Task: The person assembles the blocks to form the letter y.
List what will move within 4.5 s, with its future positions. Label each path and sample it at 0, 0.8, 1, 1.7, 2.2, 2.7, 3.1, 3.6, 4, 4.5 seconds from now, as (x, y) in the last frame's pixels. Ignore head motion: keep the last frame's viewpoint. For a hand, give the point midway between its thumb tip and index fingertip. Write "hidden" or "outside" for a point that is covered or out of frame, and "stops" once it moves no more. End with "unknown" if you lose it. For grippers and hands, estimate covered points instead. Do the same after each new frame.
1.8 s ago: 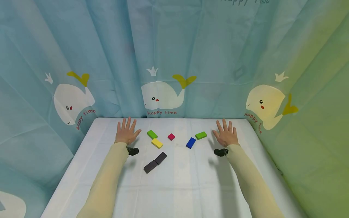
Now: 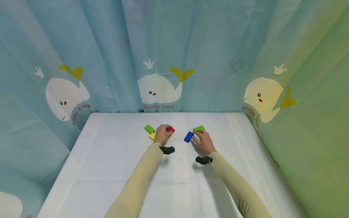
small red square block: (171, 130) (178, 132) (180, 134) (183, 138) stops
blue rectangular block: (189, 137) (191, 136) (196, 134) (194, 135) (190, 133) stops
left hand: (178, 130) (186, 132) (188, 135) (190, 138) stops
right hand: (200, 135) (195, 135) (199, 134) (199, 134) (195, 131) (194, 132) stops

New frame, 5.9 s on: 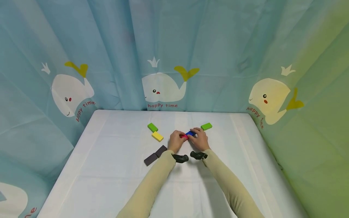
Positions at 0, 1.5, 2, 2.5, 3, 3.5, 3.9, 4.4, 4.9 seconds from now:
green rectangular block: (206, 126) (206, 127) (206, 126) (203, 128) (200, 128) stops
right hand: (196, 132) (211, 126) (211, 125) (209, 126) (204, 126) stops

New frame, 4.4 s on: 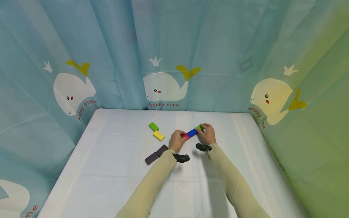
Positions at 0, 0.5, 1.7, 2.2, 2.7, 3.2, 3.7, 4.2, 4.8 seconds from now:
yellow rectangular block: (159, 136) (159, 136) (159, 136) (159, 134) (161, 132) (166, 127) (170, 130) (175, 130) (180, 131)
left hand: (193, 136) (192, 134) (167, 135) (167, 134) (169, 132) (174, 127) (177, 128) (182, 129) (187, 130)
right hand: (205, 127) (206, 127) (196, 133) stops

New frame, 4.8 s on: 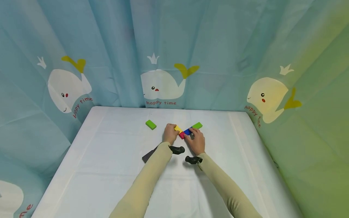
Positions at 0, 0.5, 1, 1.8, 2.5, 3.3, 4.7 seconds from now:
green rectangular block: (151, 125) (151, 125) (151, 125) (151, 125) (151, 125) (151, 125) (159, 119)
left hand: (184, 129) (185, 128) (185, 128) (185, 128) (181, 124) (157, 123) (167, 119)

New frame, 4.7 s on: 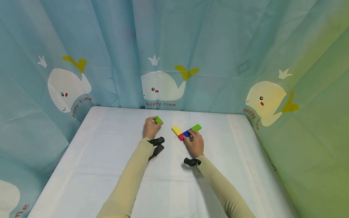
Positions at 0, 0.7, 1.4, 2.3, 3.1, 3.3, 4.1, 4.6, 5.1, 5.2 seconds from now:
green rectangular block: (158, 121) (162, 120) (165, 124) (171, 123) stops
left hand: (166, 120) (170, 120) (171, 123) (177, 123) (177, 123) (177, 123) (175, 123) (173, 131) (170, 144) (169, 146)

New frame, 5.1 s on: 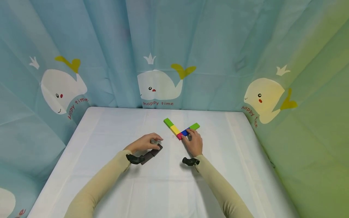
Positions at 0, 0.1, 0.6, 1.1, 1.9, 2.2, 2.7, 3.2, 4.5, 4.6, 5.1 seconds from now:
dark brown rectangular block: (157, 150) (157, 150) (158, 147) (157, 143) (170, 144) (171, 142) (174, 141) stops
left hand: (168, 144) (167, 146) (168, 147) (167, 142) (177, 143) (177, 142) (181, 142) stops

